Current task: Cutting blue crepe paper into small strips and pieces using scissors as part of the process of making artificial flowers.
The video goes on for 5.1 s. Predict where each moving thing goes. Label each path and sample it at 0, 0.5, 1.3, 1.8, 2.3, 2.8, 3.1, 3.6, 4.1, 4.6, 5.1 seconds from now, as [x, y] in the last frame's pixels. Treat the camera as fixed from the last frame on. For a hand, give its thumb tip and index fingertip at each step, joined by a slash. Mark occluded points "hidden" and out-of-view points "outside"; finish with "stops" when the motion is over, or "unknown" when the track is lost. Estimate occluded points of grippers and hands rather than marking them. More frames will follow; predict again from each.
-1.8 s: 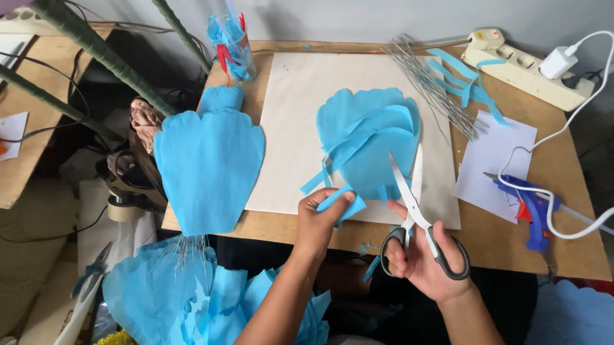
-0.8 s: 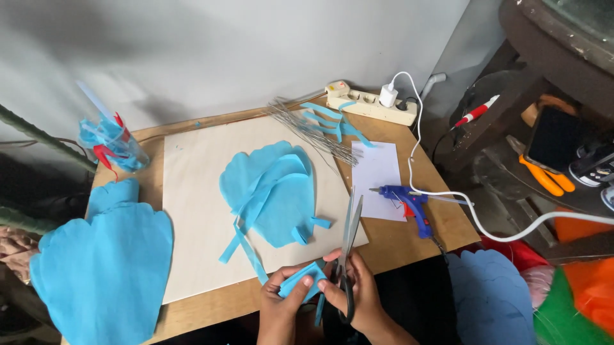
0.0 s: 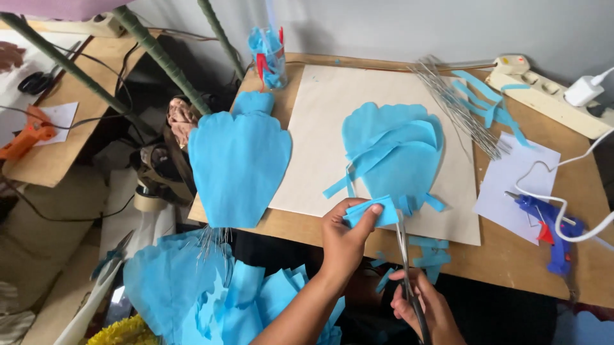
black-handled scissors: [407, 268] [400, 263] [401, 263] [405, 263] [407, 263] [409, 263] [415, 263] [416, 263] [414, 258] [420, 251] [458, 239]
folded blue crepe paper strip: [374, 212] [375, 213] [376, 214] [382, 221] [385, 225] [387, 229] [395, 235] [397, 238] [393, 236] [394, 237] [401, 242]
left hand: [378, 207]/[375, 209] [381, 208]/[378, 211] [383, 211]/[377, 212] [392, 218]/[383, 221] [396, 221]/[388, 222] [400, 224]/[394, 226] [407, 229]/[400, 233] [410, 232]/[401, 239] [407, 230]/[399, 235] [409, 230]/[397, 237] [409, 238]/[408, 230]
right hand: [394, 295]/[390, 280] [390, 295]/[389, 284] [390, 295]/[389, 288] [393, 294]/[392, 289] [395, 292]/[395, 291] [395, 289]/[395, 289] [400, 288]/[397, 284] [403, 284]/[401, 281] [400, 277]/[399, 276] [405, 267]/[406, 263] [416, 252]/[434, 238]

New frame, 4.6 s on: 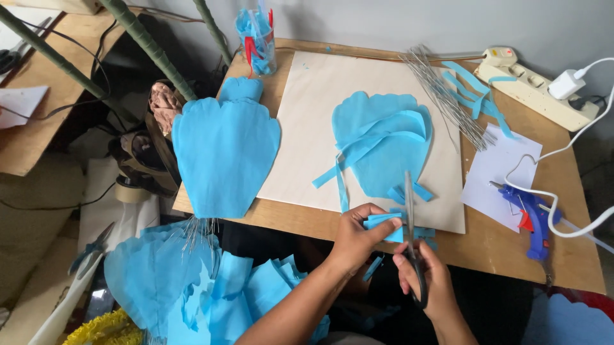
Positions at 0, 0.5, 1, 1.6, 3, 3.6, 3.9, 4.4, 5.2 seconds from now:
black-handled scissors: [411, 240] [448, 228] [398, 255] [390, 258] [397, 259] [401, 255] [400, 255] [401, 253] [405, 252]
folded blue crepe paper strip: [386, 226] [393, 231] [369, 206] [374, 209] [382, 219] [387, 220] [386, 221] [388, 220] [392, 223]
left hand: [400, 219]/[389, 226] [401, 227]/[399, 219] [365, 200]/[362, 200] [372, 202]/[368, 203] [384, 212]/[380, 212] [387, 213]/[382, 214] [388, 214]/[383, 214] [389, 214]/[383, 213] [398, 225]/[389, 217]
right hand: [396, 256]/[397, 252] [407, 240]/[425, 227] [385, 280]/[382, 262] [376, 284]/[378, 275] [385, 281]/[383, 276] [385, 276]/[385, 269] [385, 276]/[383, 269] [385, 275]/[386, 269] [390, 272]/[388, 266]

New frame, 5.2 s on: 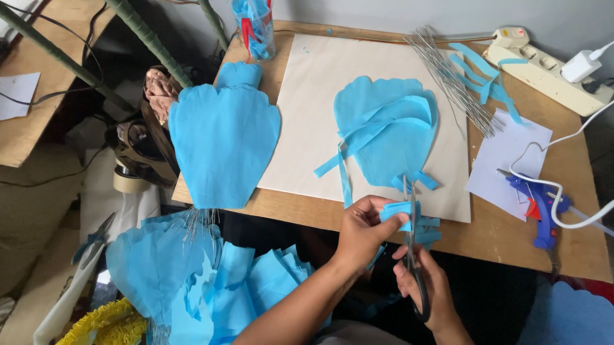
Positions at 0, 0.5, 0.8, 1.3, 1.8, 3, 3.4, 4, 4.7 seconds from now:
black-handled scissors: [412, 244] [412, 244] [412, 243] [411, 238] [429, 209] [418, 146] [403, 184] [395, 225] [381, 244]
folded blue crepe paper strip: [399, 215] [400, 219] [399, 220] [397, 222] [362, 190] [323, 213] [357, 208] [358, 197] [373, 203]
left hand: [406, 217]/[396, 208] [406, 220]/[402, 210] [404, 212]/[399, 214] [404, 212]/[402, 216] [361, 182]/[363, 184] [320, 207]/[323, 209] [358, 204]/[350, 203] [349, 195]/[347, 195] [368, 202]/[364, 201]
right hand: [396, 264]/[394, 258] [397, 263]/[396, 257] [394, 264]/[395, 257] [396, 257]/[395, 249] [409, 226]/[410, 217] [409, 174]/[423, 155] [372, 217]/[386, 192] [378, 246]/[377, 225] [366, 268]/[365, 251]

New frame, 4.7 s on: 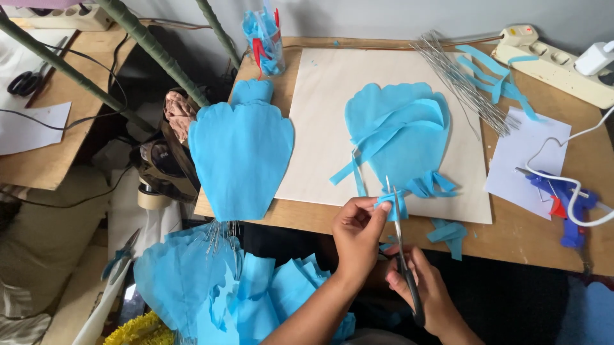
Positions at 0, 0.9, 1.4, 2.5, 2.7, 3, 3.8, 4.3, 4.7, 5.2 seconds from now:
black-handled scissors: [401, 247] [406, 244] [411, 237] [420, 212] [419, 209] [438, 192] [423, 201] [481, 197] [441, 215] [421, 240]
folded blue crepe paper strip: [390, 206] [400, 213] [405, 216] [410, 193] [410, 194] [403, 196] [415, 241] [418, 203] [400, 195] [401, 200]
left hand: [386, 205]/[381, 205] [395, 209]/[391, 212] [402, 211]/[398, 215] [410, 186]/[407, 190] [412, 186]/[407, 191] [404, 189]/[401, 194] [419, 240]/[416, 218] [422, 211]/[417, 214] [401, 203]/[393, 208] [405, 207]/[394, 215]
right hand: [388, 271]/[385, 255] [392, 266]/[391, 255] [398, 258]/[397, 250] [409, 227]/[408, 226] [406, 226]/[406, 227] [444, 201]/[414, 208] [423, 235]/[423, 208] [436, 211]/[456, 196] [424, 237]/[421, 219] [410, 264]/[406, 249]

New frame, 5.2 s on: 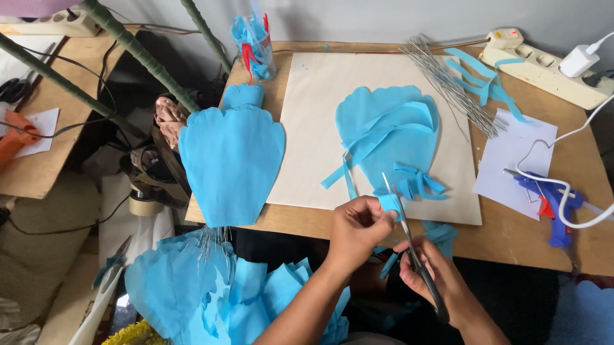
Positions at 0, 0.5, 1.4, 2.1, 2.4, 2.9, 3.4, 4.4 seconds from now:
black-handled scissors: [411, 244] [408, 240] [409, 238] [413, 239] [413, 237] [416, 238] [436, 254] outside
folded blue crepe paper strip: [390, 205] [391, 206] [395, 206] [405, 218] [403, 216] [410, 223] [409, 231] [380, 264]
left hand: [393, 213]/[382, 220] [392, 213]/[392, 219] [394, 205]/[390, 206] [404, 215]/[401, 215] [402, 213]/[397, 214] [410, 219]/[404, 223] [408, 227]/[406, 226] [376, 259]/[370, 260]
right hand: [400, 268]/[396, 253] [400, 268]/[396, 254] [398, 265]/[397, 254] [401, 265]/[398, 250] [399, 261]/[398, 253] [402, 261]/[402, 251] [419, 269]/[417, 259] outside

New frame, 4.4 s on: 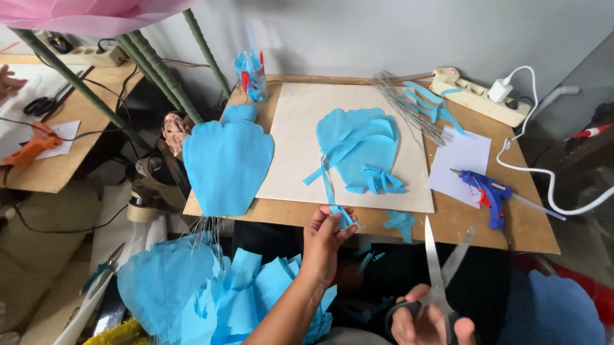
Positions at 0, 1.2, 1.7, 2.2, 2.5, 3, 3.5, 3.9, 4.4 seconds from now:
black-handled scissors: [437, 292] [455, 262] [431, 242] [414, 250] [406, 233] [399, 160] [425, 153] [407, 165] [413, 182]
folded blue crepe paper strip: [342, 218] [317, 219] [392, 272] [356, 247] [348, 241] [353, 211] [314, 165] [350, 185] [337, 188]
left hand: [339, 214]/[335, 216] [323, 219]/[330, 225] [394, 279]/[378, 289] [347, 230]/[351, 232] [357, 223]/[346, 234] [335, 185]/[341, 193] [233, 142]/[242, 140] [365, 168]/[362, 159] [375, 192]/[372, 195]
right hand: [468, 321]/[410, 296] [460, 281]/[432, 253] [397, 262]/[406, 239] [386, 274]/[390, 254] [376, 256]/[384, 233] [369, 182]/[379, 169] [395, 170]/[406, 159] [378, 185]/[385, 170] [384, 200]/[391, 185]

